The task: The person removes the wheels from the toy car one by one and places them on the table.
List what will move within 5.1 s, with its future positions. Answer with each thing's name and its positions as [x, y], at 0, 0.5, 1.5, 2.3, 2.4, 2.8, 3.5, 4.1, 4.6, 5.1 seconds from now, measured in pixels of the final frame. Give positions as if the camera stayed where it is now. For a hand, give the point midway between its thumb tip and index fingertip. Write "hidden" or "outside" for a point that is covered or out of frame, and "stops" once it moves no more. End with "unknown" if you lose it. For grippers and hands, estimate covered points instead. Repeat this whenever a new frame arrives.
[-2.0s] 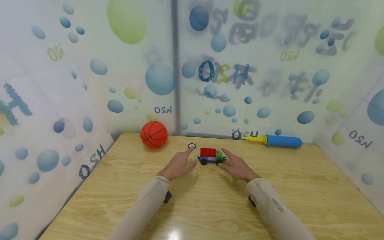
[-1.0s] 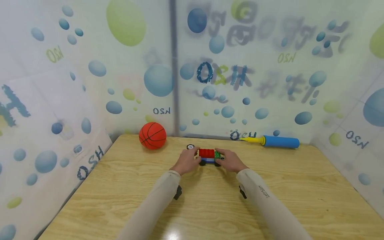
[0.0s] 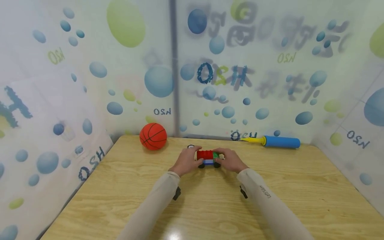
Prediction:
colorful toy truck: [208, 157] [209, 161] [206, 164] [203, 159] [203, 159] [204, 160] [204, 162] stops
black toy wheel: [217, 165] [218, 166] [218, 164] [214, 155] stops
black toy wheel: [202, 165] [202, 169] [202, 174] [202, 168] [202, 169] [206, 170] [206, 174] stops
left hand: [200, 153] [208, 157] [207, 159] [204, 153] [204, 152] [205, 153] [207, 155] stops

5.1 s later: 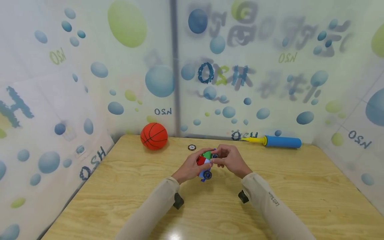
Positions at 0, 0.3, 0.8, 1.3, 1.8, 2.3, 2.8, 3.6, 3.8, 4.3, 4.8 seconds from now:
black toy wheel: [215, 157] [215, 157] [218, 158] [218, 155] [222, 159] [226, 162] stops
right hand: [208, 158] [209, 159] [209, 160] [211, 156] [217, 161] [221, 164] [222, 164] [222, 163] [222, 162] [220, 160] [213, 166]

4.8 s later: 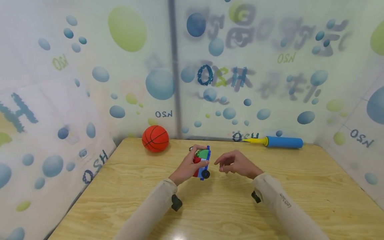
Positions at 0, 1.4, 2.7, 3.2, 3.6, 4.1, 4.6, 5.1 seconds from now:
colorful toy truck: [202, 161] [201, 160] [198, 160] [196, 161] [197, 163] [195, 164] stops
black toy wheel: [205, 174] [206, 172] [207, 173] [208, 171] [213, 170] [218, 169] [228, 164] [234, 165]
left hand: [205, 154] [203, 151] [200, 152] [197, 150] [198, 151] [197, 152] stops
right hand: [214, 167] [198, 174] [198, 177] [200, 173] [205, 172] [212, 171] [224, 168] [229, 167]

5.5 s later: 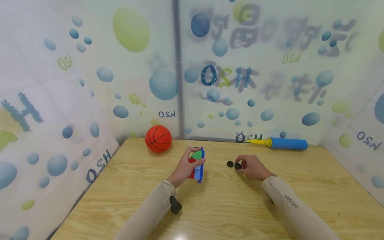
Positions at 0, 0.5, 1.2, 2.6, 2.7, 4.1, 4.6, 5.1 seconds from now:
colorful toy truck: [197, 165] [198, 165] [198, 166] [198, 164] [197, 164] [200, 159] stops
left hand: [199, 154] [200, 154] [201, 155] [198, 152] [197, 152] [194, 147] stops
right hand: [233, 168] [233, 167] [233, 166] [230, 164] [229, 164] [202, 161] stops

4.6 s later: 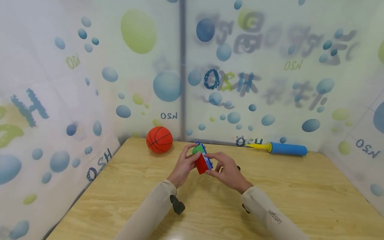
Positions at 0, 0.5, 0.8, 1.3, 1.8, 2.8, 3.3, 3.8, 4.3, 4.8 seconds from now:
colorful toy truck: [202, 159] [203, 159] [204, 158] [207, 160] [207, 170] [205, 172] [203, 170] [202, 170] [203, 171] [204, 172]
black toy wheel: hidden hidden hidden [209, 171] [213, 179] [215, 177] [214, 171] [213, 168] stops
left hand: [195, 147] [195, 148] [196, 148] [199, 155] [208, 167] [208, 167] [205, 163] [204, 161] [206, 162] [208, 161]
right hand: [202, 164] [201, 163] [201, 161] [210, 154] [213, 154] [211, 162] [214, 162] [210, 168] stops

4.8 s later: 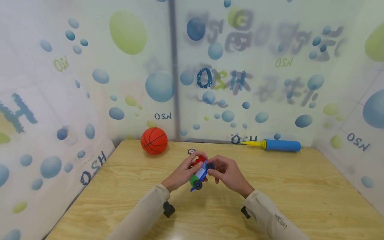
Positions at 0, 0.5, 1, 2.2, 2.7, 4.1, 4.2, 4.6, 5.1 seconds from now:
black toy wheel: [210, 167] [210, 168] [211, 168] [219, 169] [225, 170] [243, 165] [243, 165] [240, 166] [239, 167]
right hand: [203, 168] [203, 169] [204, 170] [212, 171] [219, 172] [238, 166] [238, 167] stops

